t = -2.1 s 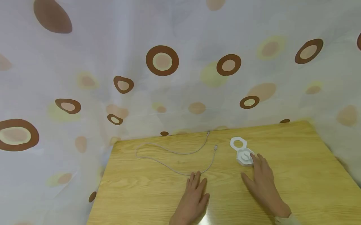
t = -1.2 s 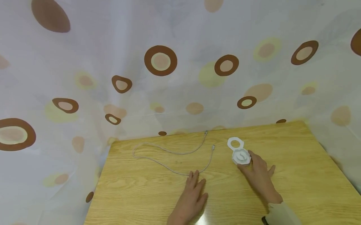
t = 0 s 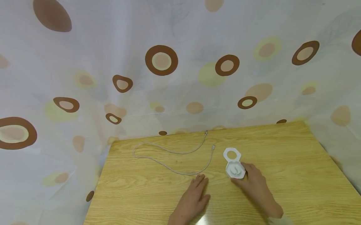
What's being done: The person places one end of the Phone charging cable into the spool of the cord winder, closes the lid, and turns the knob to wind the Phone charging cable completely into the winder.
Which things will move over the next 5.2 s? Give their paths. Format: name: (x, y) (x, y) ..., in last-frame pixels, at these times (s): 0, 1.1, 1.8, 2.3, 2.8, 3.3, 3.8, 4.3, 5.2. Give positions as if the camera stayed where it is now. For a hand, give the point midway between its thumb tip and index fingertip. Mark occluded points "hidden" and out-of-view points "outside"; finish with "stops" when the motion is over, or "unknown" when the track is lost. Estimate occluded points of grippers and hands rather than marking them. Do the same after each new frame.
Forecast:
white hexagonal cord winder with hinged lid: (235, 168) (228, 178) (224, 182) stops
left hand: (211, 184) (223, 182) (223, 181) (223, 180) (224, 180) (224, 179) stops
right hand: (238, 169) (230, 178) (228, 182) (227, 181) (227, 181) (227, 182) (229, 186) (229, 185) (228, 180)

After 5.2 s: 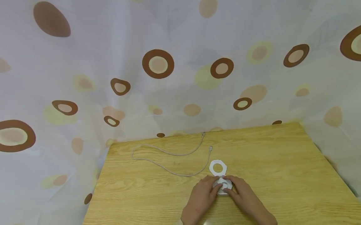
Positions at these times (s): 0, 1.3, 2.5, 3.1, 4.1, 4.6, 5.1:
left hand: (223, 178) (205, 168) (203, 167) (204, 165) (214, 174) (215, 177) (215, 178)
right hand: (225, 181) (226, 180) (226, 180) (226, 180) (226, 179) (231, 173) (231, 173)

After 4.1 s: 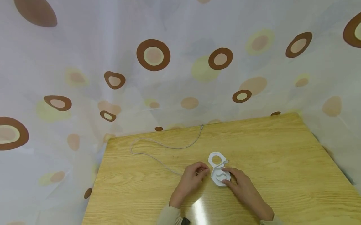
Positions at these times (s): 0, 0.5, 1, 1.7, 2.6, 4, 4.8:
right hand: (225, 173) (229, 167) (230, 166) (229, 171) stops

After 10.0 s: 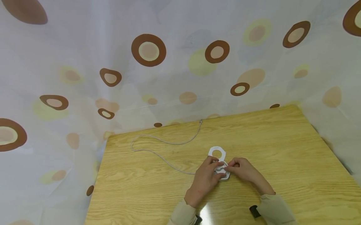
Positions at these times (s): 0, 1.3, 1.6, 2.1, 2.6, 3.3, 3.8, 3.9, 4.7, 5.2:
left hand: (227, 167) (227, 167) (227, 167) (227, 167) (227, 166) (227, 166) (227, 166) (227, 167) (218, 162) (219, 163)

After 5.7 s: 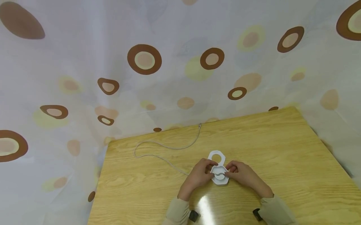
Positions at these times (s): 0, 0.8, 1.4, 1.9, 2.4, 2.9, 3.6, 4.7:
left hand: (218, 167) (209, 158) (211, 156) (211, 162) (215, 166) (216, 170) (215, 171) (218, 167)
right hand: (227, 170) (231, 154) (230, 153) (230, 155) (230, 158) (230, 163) (231, 168) (230, 169)

